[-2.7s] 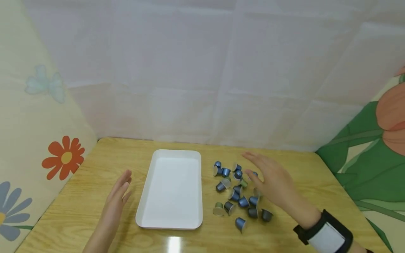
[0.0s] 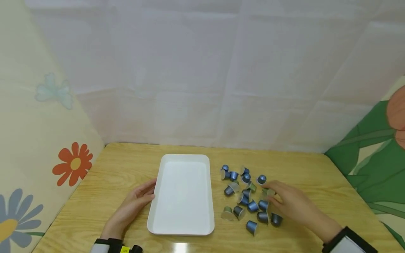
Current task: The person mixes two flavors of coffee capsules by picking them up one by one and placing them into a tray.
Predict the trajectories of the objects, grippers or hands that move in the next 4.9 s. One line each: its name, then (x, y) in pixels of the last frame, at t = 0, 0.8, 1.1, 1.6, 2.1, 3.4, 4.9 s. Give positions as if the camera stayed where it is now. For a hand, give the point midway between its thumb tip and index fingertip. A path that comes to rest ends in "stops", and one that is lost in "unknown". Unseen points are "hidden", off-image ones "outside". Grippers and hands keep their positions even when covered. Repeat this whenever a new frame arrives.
green coffee capsule: (270, 193) (219, 187) (210, 187) (205, 188) (189, 199) hidden (171, 215)
right hand: (272, 193) (222, 190) (214, 192) (209, 193) (194, 203) (175, 220) (200, 212)

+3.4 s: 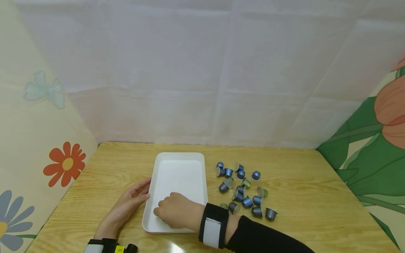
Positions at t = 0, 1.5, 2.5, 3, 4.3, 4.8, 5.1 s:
dark blue coffee capsule: (271, 214) (271, 214) (270, 213) (270, 213) (278, 221) (262, 216) (253, 212)
right hand: (171, 218) (195, 209) (264, 208) (276, 214) (279, 220) (265, 215) (257, 212)

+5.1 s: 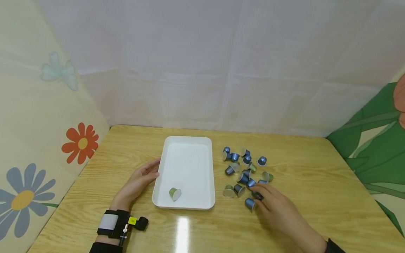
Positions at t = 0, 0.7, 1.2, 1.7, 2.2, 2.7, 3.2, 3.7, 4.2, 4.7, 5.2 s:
dark blue coffee capsule: (258, 195) (235, 187) (224, 183) (202, 190) (185, 197) stops
right hand: (261, 196) (239, 188) (229, 185) (206, 192) (191, 198) (190, 200) (190, 199) (195, 195) (213, 183) (229, 187) (233, 190)

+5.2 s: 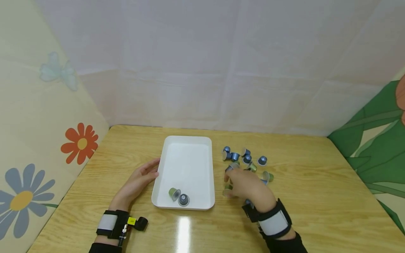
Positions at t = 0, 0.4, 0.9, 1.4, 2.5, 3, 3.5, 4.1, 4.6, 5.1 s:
green coffee capsule: (227, 190) (228, 190) (228, 190) (224, 180) (210, 179) (196, 190) (190, 200) hidden hidden (194, 202)
right hand: (233, 190) (234, 192) (233, 190) (231, 178) (216, 176) (201, 191) (193, 199) (198, 201) (196, 201) (204, 191)

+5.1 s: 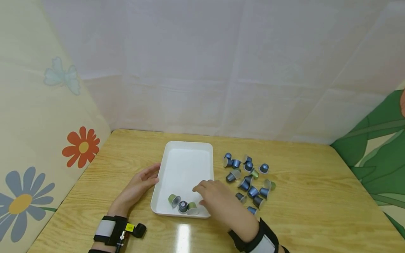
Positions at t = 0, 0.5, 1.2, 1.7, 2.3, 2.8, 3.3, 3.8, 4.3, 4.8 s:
dark blue coffee capsule: (240, 197) (240, 197) (240, 197) (240, 197) (234, 199) (232, 199) (227, 181) (221, 179) (202, 194) (197, 209)
right hand: (204, 198) (222, 189) (238, 194) (244, 197) (244, 204) (241, 199) (236, 186) (228, 186) (208, 199) (206, 211)

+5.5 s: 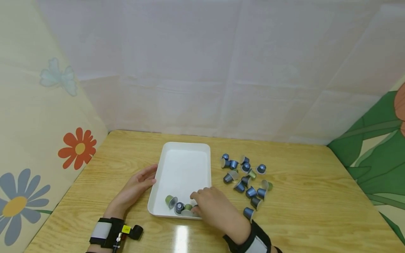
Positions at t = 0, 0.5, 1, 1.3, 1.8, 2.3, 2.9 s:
right hand: (200, 206) (214, 189) (234, 181) (238, 182) (242, 183) (241, 185) (241, 188)

